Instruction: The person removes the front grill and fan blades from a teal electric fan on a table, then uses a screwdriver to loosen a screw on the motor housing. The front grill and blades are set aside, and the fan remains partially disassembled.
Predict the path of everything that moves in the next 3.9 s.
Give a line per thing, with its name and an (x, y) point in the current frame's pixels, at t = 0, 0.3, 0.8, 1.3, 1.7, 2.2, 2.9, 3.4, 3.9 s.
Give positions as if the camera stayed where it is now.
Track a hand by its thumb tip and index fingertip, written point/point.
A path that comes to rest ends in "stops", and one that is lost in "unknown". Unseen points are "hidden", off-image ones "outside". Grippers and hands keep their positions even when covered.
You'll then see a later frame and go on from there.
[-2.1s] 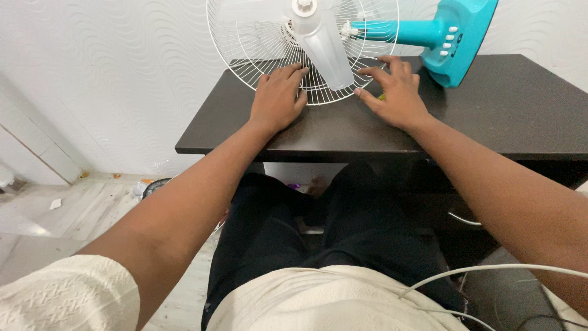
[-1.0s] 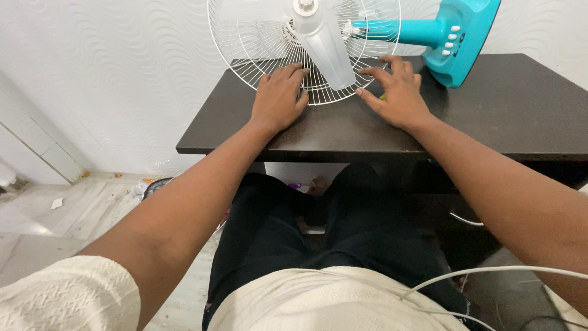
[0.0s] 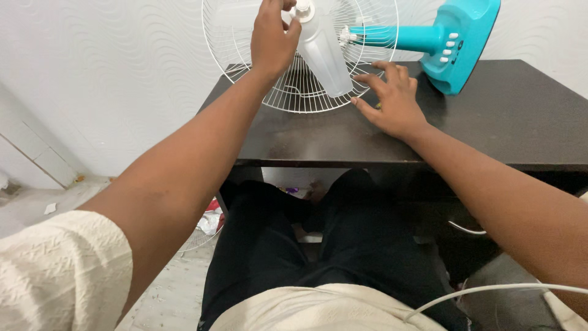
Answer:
translucent plastic fan blades: (311, 30) (311, 30) (311, 30) (311, 30) (309, 27) (313, 31) (297, 26) stops
left hand: (296, 22)/(292, 4) (302, 13)/outside (300, 12)/(293, 2) (299, 12)/(294, 4) (277, 10)/outside (297, 45)/(256, 9) (279, 47)/(292, 30) (276, 51)/(291, 29) (270, 50)/(291, 35)
right hand: (355, 104)/(358, 80) (354, 104)/(357, 80) (354, 105)/(359, 80) (354, 107)/(363, 78) (373, 103)/(365, 76) (382, 83)/(380, 67) (303, 14)/(317, 9) (306, 16)/(315, 17) (308, 19)/(314, 17)

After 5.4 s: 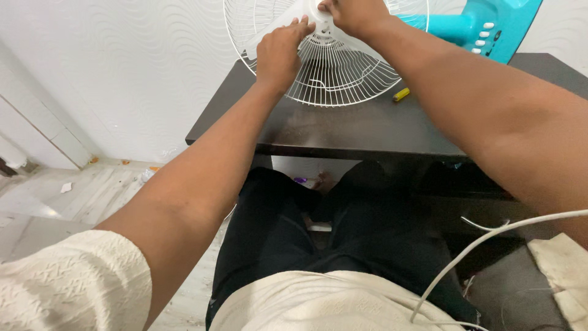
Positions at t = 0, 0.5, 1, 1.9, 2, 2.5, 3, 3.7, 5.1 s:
left hand: (290, 42)/(312, 22) (288, 39)/(313, 22) (290, 40)/(312, 24) (314, 53)/(310, 4) (316, 55)/(310, 4) (321, 57)/(312, 7) (320, 59)/(312, 6) (319, 66)/(312, 3) (320, 64)/(316, 8)

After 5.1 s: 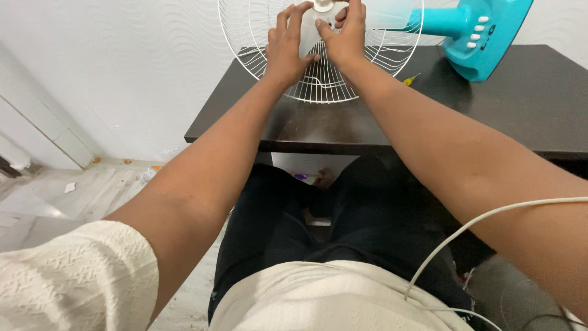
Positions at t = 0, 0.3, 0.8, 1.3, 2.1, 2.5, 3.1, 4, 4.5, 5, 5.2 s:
left hand: (316, 62)/(310, 6) (316, 64)/(308, 10) (315, 64)/(308, 11) (315, 64)/(307, 9) (323, 61)/outside (327, 47)/outside (325, 41)/outside (325, 47)/outside (324, 47)/outside (318, 46)/outside (319, 46)/outside
right hand: (318, 25)/(334, 2) (318, 30)/(335, 1) (318, 30)/(333, 3) (318, 31)/(331, 3) (318, 27)/(334, 3) (319, 25)/(332, 6) (320, 28)/(334, 5) (318, 32)/(327, 7) (323, 33)/(325, 11) (318, 31)/(327, 5) (318, 33)/outside

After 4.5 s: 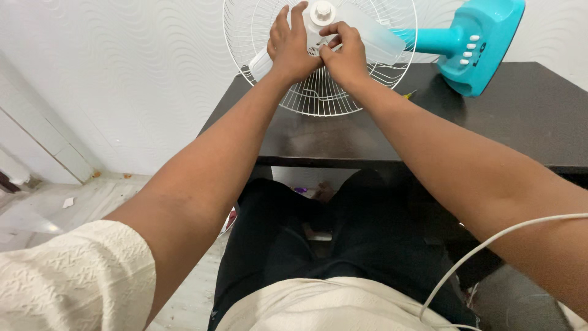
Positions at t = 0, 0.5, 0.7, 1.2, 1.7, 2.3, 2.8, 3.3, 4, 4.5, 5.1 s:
translucent plastic fan blades: (322, 26) (321, 27) (322, 29) (322, 30) (322, 29) (323, 31) (340, 25) (328, 24) (328, 24) (322, 22) (321, 17)
white round blade cap: (322, 12) (322, 13) (323, 14) (323, 16) (322, 16) (321, 18) (334, 20) (320, 42) (290, 56) (252, 52) (250, 52)
left hand: (325, 60)/(305, 6) (320, 59)/(304, 6) (320, 59)/(312, 14) (321, 58)/(312, 13) (322, 62)/(311, 14) (330, 49)/(317, 8) (328, 63)/(336, 18) (310, 61)/(319, 47) (284, 67)/(284, 52) (251, 64)/(246, 55) (252, 62)/(245, 54)
right hand: (325, 47)/(327, 27) (320, 45)/(329, 21) (320, 47)/(336, 14) (321, 48)/(337, 9) (321, 48)/(332, 13) (324, 45)/(328, 24) (331, 47)/(332, 37) (339, 58)/(333, 63) (309, 44)/(305, 51) (304, 37)/(302, 45) (323, 30)/(321, 35)

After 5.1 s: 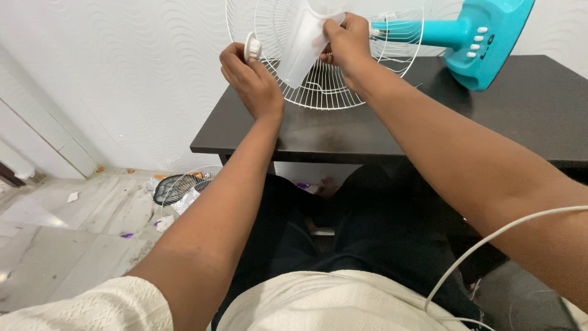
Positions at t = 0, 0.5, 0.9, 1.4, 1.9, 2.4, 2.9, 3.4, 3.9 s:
translucent plastic fan blades: (325, 11) (369, 54) (373, 64) (380, 67) (524, 5) outside outside (582, 103) (582, 103)
white round blade cap: (252, 48) (321, 51) (345, 56) (368, 64) outside outside outside (577, 74) (516, 101)
left hand: (253, 58)/(247, 49) (308, 62)/(309, 54) (335, 71)/(330, 68) (351, 81)/(348, 67) (372, 80)/(375, 64) (416, 106)/(420, 97) (382, 116)/(395, 103) (352, 110)/(376, 101) (355, 111)/(375, 101)
right hand: (326, 24)/(324, 29) (385, 60)/(377, 60) (376, 87)/(383, 60) (363, 56)/(358, 69) outside outside outside (573, 80)/outside (508, 111)/(526, 91)

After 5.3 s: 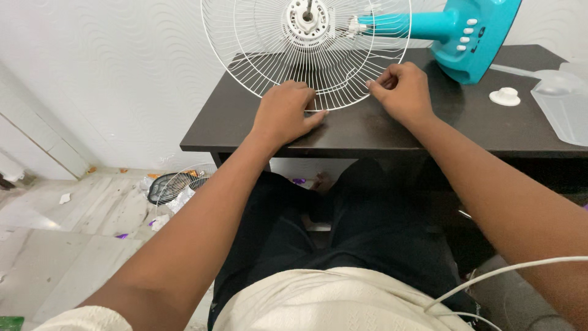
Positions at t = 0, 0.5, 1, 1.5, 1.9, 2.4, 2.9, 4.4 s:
left hand: (325, 114)/(306, 111) (312, 41)/(301, 22) (306, 40)/(290, 16) (309, 39)/(287, 19) (312, 36)/(286, 18) (302, 39)/(285, 15) (302, 42)/(285, 15) (302, 46)/(286, 19)
right hand: (370, 86)/(384, 89) (362, 92)/(380, 97) (359, 94)/(378, 99) (352, 97)/(371, 104) (337, 79)/(354, 79) (309, 59)/(310, 34) (310, 58)/(306, 35) (311, 57)/(313, 36)

